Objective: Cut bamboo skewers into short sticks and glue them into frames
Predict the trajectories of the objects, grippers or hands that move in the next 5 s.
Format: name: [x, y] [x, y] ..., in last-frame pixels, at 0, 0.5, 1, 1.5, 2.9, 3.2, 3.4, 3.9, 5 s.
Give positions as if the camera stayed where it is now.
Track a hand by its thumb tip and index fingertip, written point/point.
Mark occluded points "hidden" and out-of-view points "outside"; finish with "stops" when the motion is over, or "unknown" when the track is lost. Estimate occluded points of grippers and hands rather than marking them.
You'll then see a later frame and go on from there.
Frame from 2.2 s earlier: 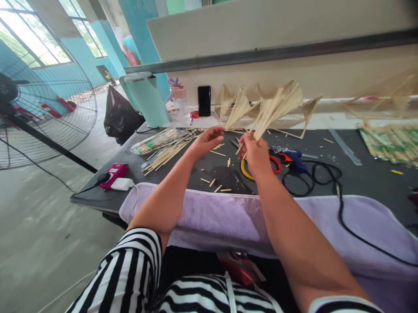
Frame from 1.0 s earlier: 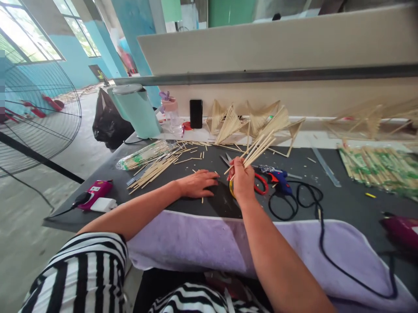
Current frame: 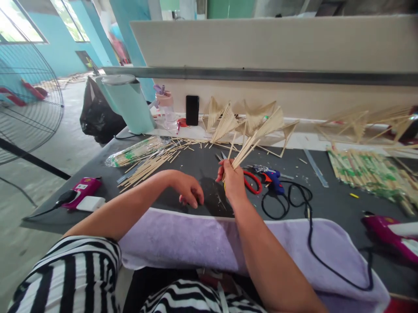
bunch of cut bamboo sticks: [243, 153] [229, 156] [212, 168] [200, 175] [199, 176] [183, 170] [171, 173] [186, 181] [181, 170]
red and yellow scissors: [245, 178] [245, 178] [245, 178] [245, 178] [245, 178] [245, 178] [245, 178] [245, 178] [235, 176]
left hand: [196, 201]/[201, 201] [200, 187]/[203, 185] [200, 164]/[208, 165] [198, 165]/[201, 166] [199, 167]/[201, 168] [187, 160]/[187, 161] [183, 165]/[178, 167] [178, 162]/[175, 167] [174, 176]/[180, 173]
right hand: [225, 159]/[221, 164] [214, 165]/[211, 162] [201, 176]/[199, 177] [196, 182]/[194, 181] [194, 182]/[190, 183] [193, 185]/[189, 186] [199, 178]/[194, 179] [213, 171]/[209, 168] [232, 176]/[233, 168]

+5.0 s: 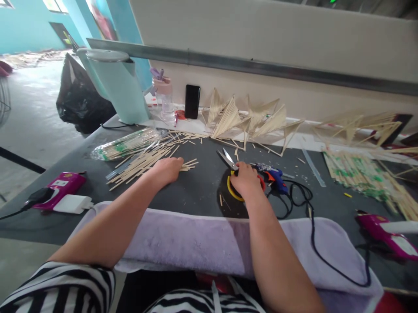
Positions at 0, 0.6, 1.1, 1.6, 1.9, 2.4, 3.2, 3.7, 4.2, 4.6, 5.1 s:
bunch of cut bamboo sticks: [183, 166] [176, 181] [179, 176] [182, 172] [182, 172] [179, 174] [183, 168] [155, 179] stops
red and yellow scissors: [238, 174] [235, 171] [166, 153] [162, 152] stops
blue hot glue gun: [276, 177] [276, 177] [276, 177] [276, 177] [276, 177] [276, 171] [250, 150] [258, 150] [252, 152] [248, 157] [245, 159]
short bamboo stick: hidden hidden hidden hidden hidden hidden hidden [208, 174] [199, 175] [197, 174] [197, 171]
left hand: [175, 172]/[181, 169] [186, 185]/[190, 185] unknown
right hand: [237, 174]/[238, 166] [230, 168]/[233, 159] [163, 145]/[164, 142] [277, 136]/[279, 123] [288, 175]/[292, 171] [276, 178]/[277, 176] [242, 163]/[245, 155] [247, 162]/[248, 152] [240, 165]/[238, 158] [237, 168]/[233, 164] [231, 167]/[231, 167]

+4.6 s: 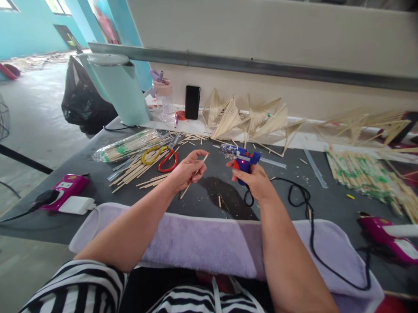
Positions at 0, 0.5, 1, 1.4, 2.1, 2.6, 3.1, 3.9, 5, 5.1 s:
blue hot glue gun: [244, 159] [241, 162] [238, 163] [239, 162] [238, 163] [253, 159] [258, 166] [266, 175] stops
short bamboo stick: [194, 177] [194, 174] [194, 174] [193, 174] [194, 174] [192, 172] [176, 164] [172, 165] [182, 167] [181, 168]
short bamboo stick: hidden hidden hidden hidden hidden hidden hidden [188, 177] [218, 164] [223, 164]
left hand: [206, 162]/[208, 155] [205, 159]/[205, 162] [205, 158]/[205, 162] [205, 159]/[205, 162] [205, 159]/[205, 162] [203, 158]/[204, 161] [186, 148]/[185, 149] [181, 147]/[183, 149] [191, 151]/[190, 152] [191, 151]/[190, 152]
right hand: [234, 170]/[231, 165] [228, 169]/[228, 169] [223, 170]/[227, 171] [224, 169]/[228, 171] [223, 170]/[225, 169] [239, 163]/[241, 166] unknown

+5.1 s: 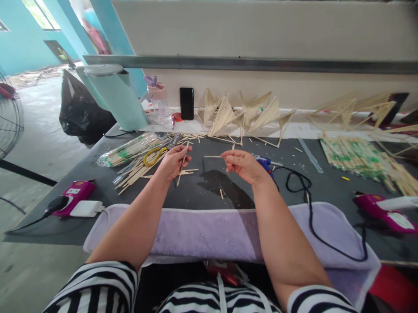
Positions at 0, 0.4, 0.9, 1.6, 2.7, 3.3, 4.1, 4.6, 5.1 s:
short bamboo stick: [221, 157] [230, 161] [231, 152] [226, 158] [211, 161] [210, 163] stops
left hand: [190, 149]/[189, 150] [194, 152]/[195, 154] [198, 155]/[199, 156] [199, 157]/[199, 157] [197, 155]/[197, 155] [200, 156]/[198, 157] stops
right hand: [228, 158]/[223, 156] [226, 154]/[229, 161] [223, 153]/[218, 154] [217, 157]/[213, 158] [212, 166]/[205, 151] [212, 167]/[203, 154] stops

